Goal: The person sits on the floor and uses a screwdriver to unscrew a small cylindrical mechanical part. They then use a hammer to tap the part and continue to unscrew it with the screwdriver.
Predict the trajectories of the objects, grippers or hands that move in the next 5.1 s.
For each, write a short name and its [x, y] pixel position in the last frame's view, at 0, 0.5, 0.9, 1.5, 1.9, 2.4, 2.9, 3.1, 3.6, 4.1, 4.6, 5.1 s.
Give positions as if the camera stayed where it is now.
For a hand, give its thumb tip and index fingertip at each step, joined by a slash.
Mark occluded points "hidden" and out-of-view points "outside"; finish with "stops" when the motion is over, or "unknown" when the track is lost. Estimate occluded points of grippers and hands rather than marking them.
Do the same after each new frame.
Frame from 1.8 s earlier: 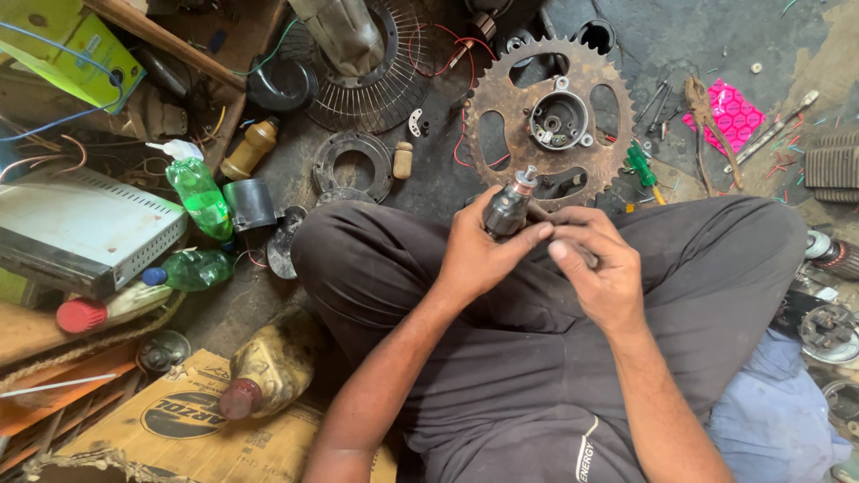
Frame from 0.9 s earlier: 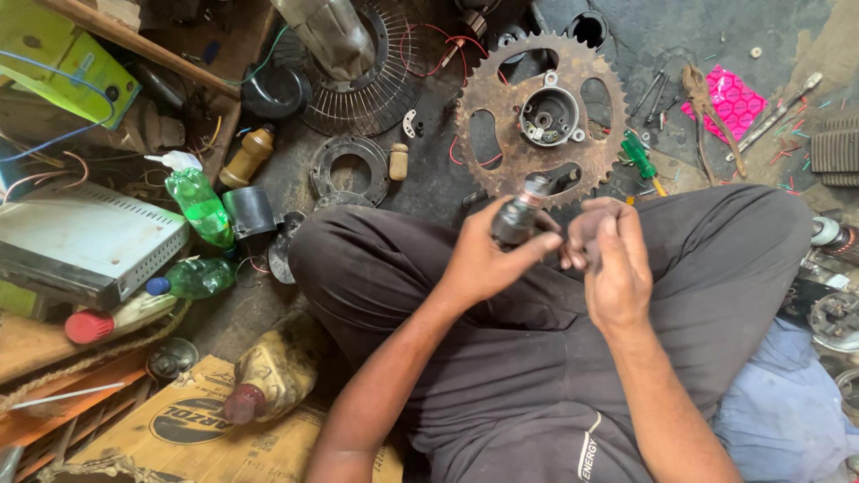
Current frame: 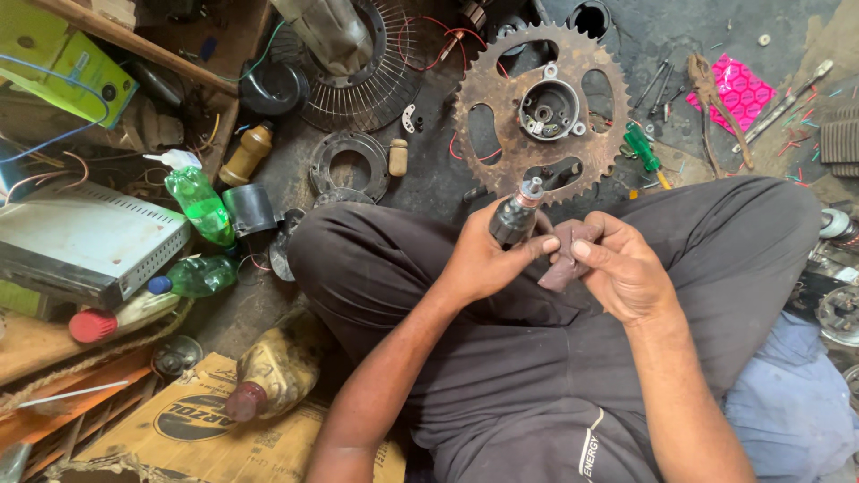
small cylindrical motor armature: [514, 217] [516, 217] [510, 202] [499, 194] [510, 196] [512, 194] [506, 192] [502, 190] [503, 189] [517, 195] [516, 196] [501, 191]
piece of brown sandpaper: [568, 255] [569, 240] [573, 236] [542, 185] [539, 172] [547, 183] [545, 181] [545, 189] [548, 180] stops
left hand: [552, 245]/[544, 229] [553, 239]/[546, 219] [537, 214]/[502, 195] [519, 207]/[491, 163] [522, 214]/[504, 168] [520, 214]/[502, 171] [517, 209]/[499, 164] [515, 203]/[495, 165] [522, 200]/[501, 171] [530, 212]/[507, 175] [527, 213]/[508, 174] [521, 201]/[498, 169]
right hand: [581, 245]/[585, 244] [566, 241]/[571, 217] [574, 222]/[574, 218] [541, 177]/[547, 172] [536, 168]/[538, 159] [533, 170]/[536, 163] [530, 170]/[535, 161] [530, 173]/[535, 167] [539, 175]/[542, 166] [533, 165]/[538, 157] [534, 171]/[538, 160] [542, 173]/[547, 165]

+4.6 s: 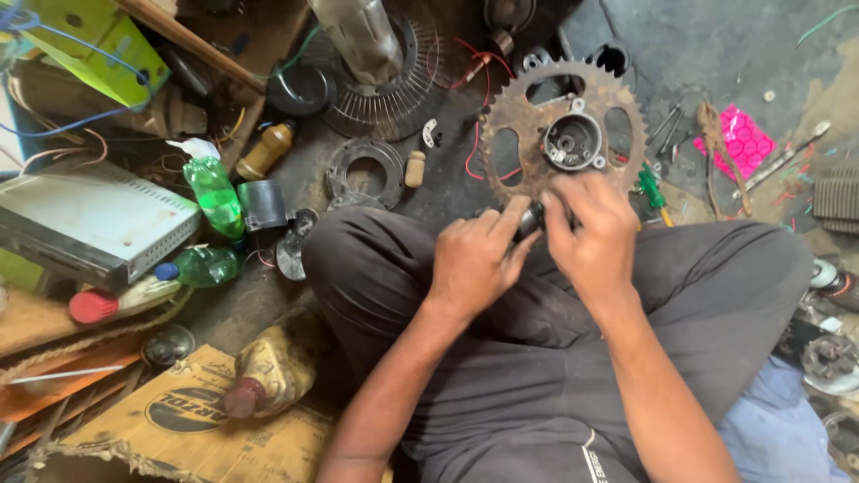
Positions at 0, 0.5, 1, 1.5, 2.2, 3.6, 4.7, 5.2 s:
small cylindrical motor armature: [529, 219] [516, 213] [526, 216] [526, 220] [531, 220] [520, 187] [515, 193] [511, 192]
piece of brown sandpaper: [561, 205] [563, 203] [567, 210] [559, 198] [561, 198] [557, 188] [558, 214] [553, 186]
left hand: [538, 236]/[524, 197] [534, 224]/[514, 191] [540, 230]/[520, 193] [541, 234]/[521, 196] [544, 234]/[526, 198] [470, 153]/[506, 190] [449, 152]/[489, 191] [450, 151]/[490, 190]

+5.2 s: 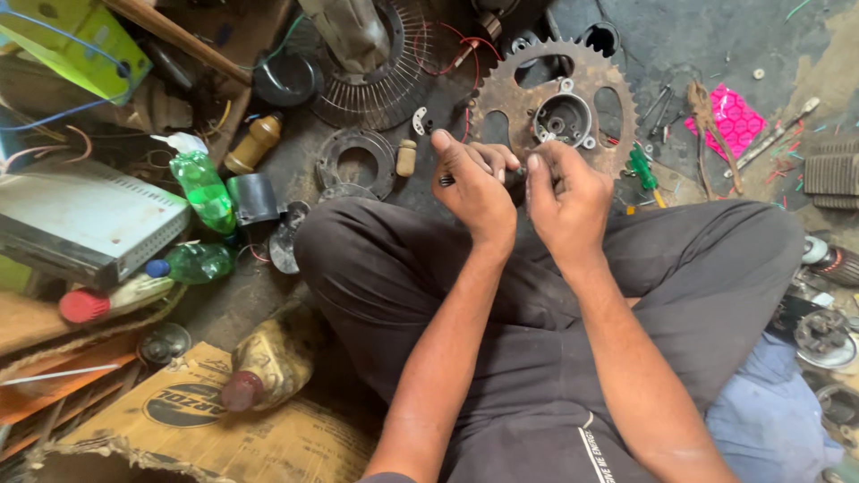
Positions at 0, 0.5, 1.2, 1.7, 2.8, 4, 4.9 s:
small cylindrical motor armature: [499, 176] [505, 172] [502, 179] [501, 186] [504, 184] [512, 196] [518, 191]
piece of brown sandpaper: [541, 169] [536, 182] [533, 200] [532, 205] [561, 226] [548, 200] [548, 212]
left hand: [436, 136]/[478, 176] [435, 132]/[478, 170] [472, 136]/[495, 165] [479, 140]/[494, 173] [482, 139]/[496, 173] [491, 153]/[506, 187] [499, 149]/[502, 179]
right hand: [537, 167]/[541, 162] [536, 163]/[540, 157] [535, 166]/[537, 162] [533, 169]/[536, 165] [556, 194]/[560, 188] [545, 178]/[544, 169] [547, 179]/[548, 169]

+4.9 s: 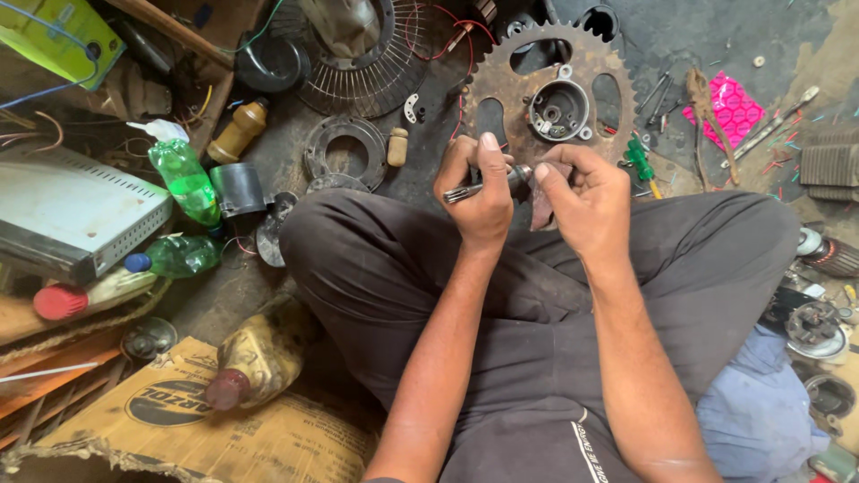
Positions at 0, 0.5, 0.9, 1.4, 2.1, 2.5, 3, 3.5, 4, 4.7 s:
small cylindrical motor armature: [510, 181] [511, 183] [507, 179] [507, 177] [494, 176] [487, 175] [489, 178] [495, 179] [504, 183] [503, 176]
piece of brown sandpaper: [541, 203] [541, 203] [535, 216] [534, 204] [535, 213] [537, 209] [535, 211] [540, 232] [533, 192] [525, 199]
left hand: [490, 137]/[493, 168] [498, 139]/[492, 172] [484, 138]/[482, 172] [478, 135]/[480, 171] [502, 143]/[508, 157] [515, 149]/[515, 165] [523, 156]/[516, 170] [506, 145]/[509, 166] [502, 160]/[506, 167] [497, 153]/[504, 161]
right hand: [539, 168]/[541, 158] [542, 169]/[539, 161] [536, 174]/[535, 165] [539, 173]/[538, 163] [532, 171]/[531, 163] [535, 166]/[533, 161] [534, 166]/[532, 163] [548, 195]/[550, 184] [539, 174]/[545, 168] [533, 175]/[539, 171]

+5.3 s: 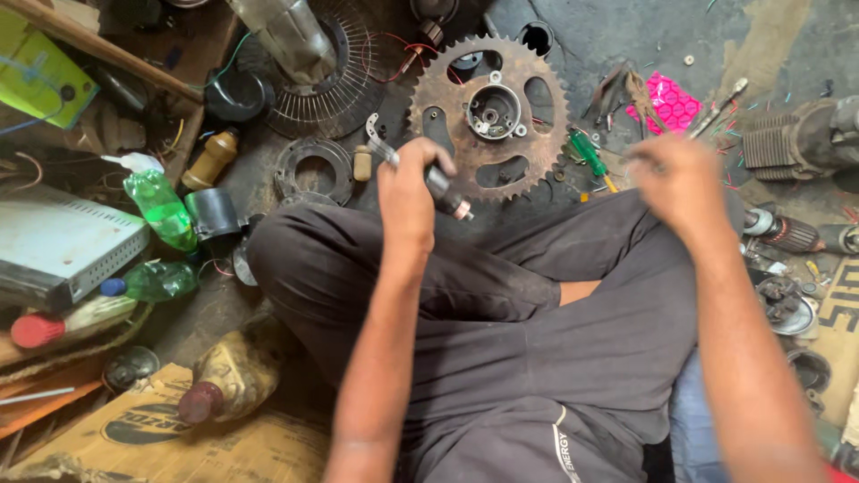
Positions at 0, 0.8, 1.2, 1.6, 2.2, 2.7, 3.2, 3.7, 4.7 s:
small cylindrical motor armature: [439, 186] [440, 144] [440, 138] [440, 138] [441, 133] [445, 132] [450, 128] [453, 133] [459, 136]
rusty hacksaw blade with yellow tip: hidden hidden [618, 279] [742, 202] [636, 239] [587, 281] [575, 282] [531, 293] [526, 292]
left hand: [424, 143]/[445, 167] [458, 115]/[435, 119] [448, 102]/[429, 97] [461, 107]/[435, 92] [455, 97]/[438, 95] [451, 97]/[439, 98] [457, 106]/[449, 106] [459, 107]/[447, 113] [464, 110]/[449, 119]
right hand: [627, 168]/[631, 147] [773, 120]/[784, 110] [626, 267]/[649, 238] [727, 255]/[737, 196] [587, 203]/[553, 176] [510, 209]/[517, 194] [506, 208]/[509, 195] [485, 208]/[488, 193] [482, 203]/[472, 187]

